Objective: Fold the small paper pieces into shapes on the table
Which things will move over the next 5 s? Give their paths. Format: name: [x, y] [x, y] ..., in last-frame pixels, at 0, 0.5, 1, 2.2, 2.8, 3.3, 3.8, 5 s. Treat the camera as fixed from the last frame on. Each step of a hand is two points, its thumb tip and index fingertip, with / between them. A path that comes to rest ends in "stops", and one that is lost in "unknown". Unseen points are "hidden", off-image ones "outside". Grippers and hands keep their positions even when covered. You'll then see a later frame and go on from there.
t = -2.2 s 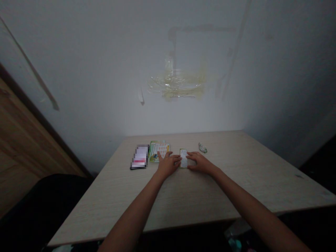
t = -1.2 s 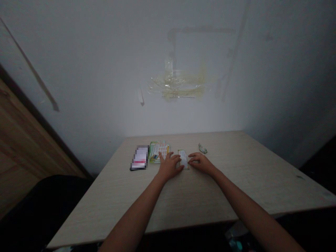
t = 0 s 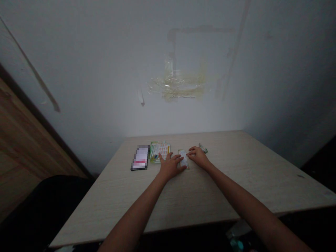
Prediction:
right hand: [188, 155]/[187, 155] [187, 151]/[186, 151] [187, 152]/[186, 152] [189, 163]/[187, 157] [190, 169]/[187, 159] [191, 165]/[189, 165] [190, 160]/[187, 160] [186, 153]/[186, 153]

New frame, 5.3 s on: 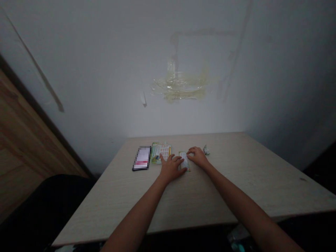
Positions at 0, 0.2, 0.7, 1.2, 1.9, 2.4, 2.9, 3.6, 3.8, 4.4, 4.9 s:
right hand: [188, 156]/[187, 154] [188, 158]/[187, 154] [190, 163]/[188, 157] [190, 167]/[188, 158] [190, 171]/[188, 159] [191, 162]/[189, 162] [190, 155]/[187, 154] [188, 155]/[186, 152] [188, 156]/[187, 152] [189, 160]/[188, 153] [189, 166]/[188, 155]

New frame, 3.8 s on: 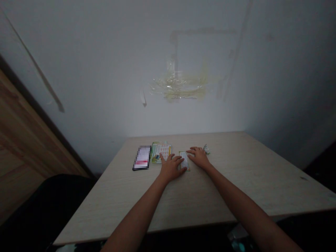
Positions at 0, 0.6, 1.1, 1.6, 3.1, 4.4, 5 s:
left hand: [186, 169]/[185, 160] [186, 169]/[185, 160] [186, 169]/[185, 160] [186, 169]/[185, 159] [186, 169]/[185, 160] [180, 165]/[182, 161] [180, 164]/[181, 161]
right hand: [188, 155]/[187, 151] [189, 159]/[188, 152] [189, 165]/[188, 154] [190, 171]/[188, 157] [188, 156]/[186, 151] [187, 174]/[185, 159] [189, 164]/[188, 164]

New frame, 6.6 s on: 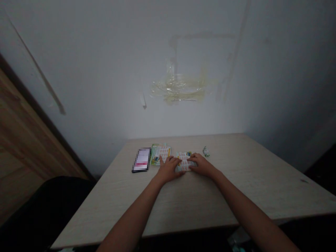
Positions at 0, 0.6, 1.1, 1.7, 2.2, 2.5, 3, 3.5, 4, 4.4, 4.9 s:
left hand: [184, 173]/[182, 162] [183, 169]/[182, 163] [183, 166]/[180, 159] [179, 162]/[177, 153] [180, 163]/[182, 159] [180, 164]/[182, 160] [182, 166]/[181, 161] stops
right hand: [190, 167]/[187, 161] [191, 171]/[188, 162] [190, 162]/[188, 160] [190, 162]/[190, 152] [189, 164]/[186, 160] [189, 165]/[186, 162] [188, 166]/[186, 165] [190, 165]/[187, 164] [186, 161]/[186, 159] stops

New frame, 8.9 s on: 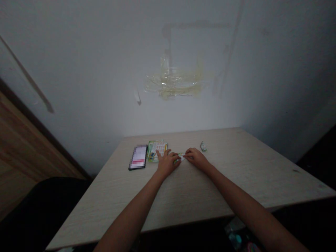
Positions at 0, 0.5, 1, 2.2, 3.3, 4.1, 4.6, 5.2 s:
right hand: [186, 158]/[183, 157] [185, 158]/[183, 157] [186, 158]/[183, 157] [186, 160]/[184, 159] [188, 159]/[188, 158] [191, 155]/[191, 153] [190, 155]/[191, 152] [189, 160]/[188, 159]

